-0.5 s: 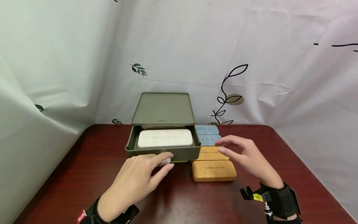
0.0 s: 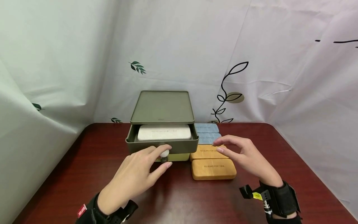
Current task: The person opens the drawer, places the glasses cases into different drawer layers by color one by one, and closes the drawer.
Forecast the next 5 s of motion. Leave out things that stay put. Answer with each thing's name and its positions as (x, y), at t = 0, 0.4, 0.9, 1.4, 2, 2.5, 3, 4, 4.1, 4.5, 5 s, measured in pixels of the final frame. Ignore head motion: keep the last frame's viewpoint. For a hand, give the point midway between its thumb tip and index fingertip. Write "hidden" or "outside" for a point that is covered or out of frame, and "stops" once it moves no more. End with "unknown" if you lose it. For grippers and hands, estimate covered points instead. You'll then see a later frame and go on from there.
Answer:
dark green drawer with white knob: (162, 144) (162, 140) (162, 135) (162, 132) (163, 128) stops
white drawer with green knob: hidden hidden (171, 142) (171, 142) (171, 142) (171, 142) (171, 142) (171, 142) (171, 142) (165, 138) (163, 142)
left hand: (167, 159) (165, 155) (165, 149) (166, 146) (165, 141) (164, 139) (164, 137) (166, 152) (167, 151) (167, 151) (166, 156)
right hand: (215, 148) (214, 150) (213, 151) (212, 150) (212, 151) (211, 151) (210, 150) (207, 155) (206, 158) (204, 163) (204, 164)

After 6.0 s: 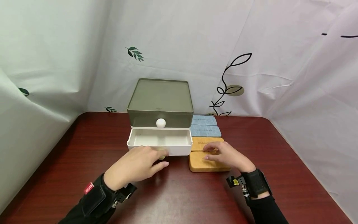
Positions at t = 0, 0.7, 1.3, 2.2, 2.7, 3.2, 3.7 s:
white drawer with green knob: (160, 142) (159, 146) (158, 148) (155, 152) (154, 153) (154, 156) (155, 157)
left hand: (162, 165) (158, 173) (158, 180) (156, 189) (155, 193) (157, 204) (158, 205)

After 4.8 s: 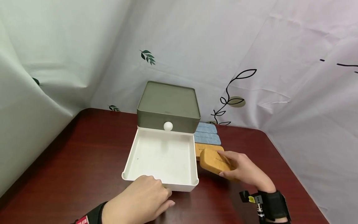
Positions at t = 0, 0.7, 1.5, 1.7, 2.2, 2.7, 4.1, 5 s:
white drawer with green knob: hidden (159, 160) (157, 160) (157, 160) (157, 165) (158, 168) (158, 164) (158, 164)
yellow glasses case: hidden (214, 155) (188, 142) (185, 142) (170, 147) (158, 153) (159, 160) (160, 157)

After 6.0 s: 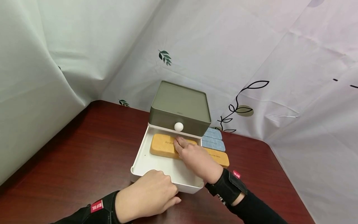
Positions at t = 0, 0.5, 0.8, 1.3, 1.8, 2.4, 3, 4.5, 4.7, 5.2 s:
right hand: (174, 148) (173, 149) (173, 149) (173, 148) (173, 147) (189, 148) (213, 152) (203, 158) (204, 160) (205, 164)

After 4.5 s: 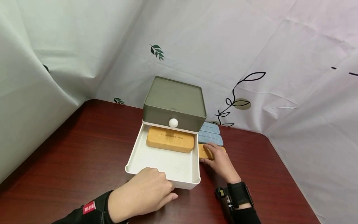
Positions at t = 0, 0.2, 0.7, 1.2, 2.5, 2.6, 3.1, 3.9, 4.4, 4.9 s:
yellow glasses case: (209, 154) (208, 155) (209, 158) (209, 159) (217, 145) (217, 145) (219, 142) (212, 142) (201, 143) (189, 144)
right hand: (201, 154) (201, 156) (202, 160) (201, 159) (215, 142) (215, 142) (218, 140) (213, 143) (202, 146) (189, 147)

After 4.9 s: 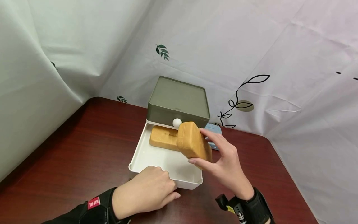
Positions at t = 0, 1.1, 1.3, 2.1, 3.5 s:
yellow glasses case: (194, 144) (169, 156) (169, 159) stops
right hand: (193, 148) (163, 159) (161, 162) (160, 163) (208, 136)

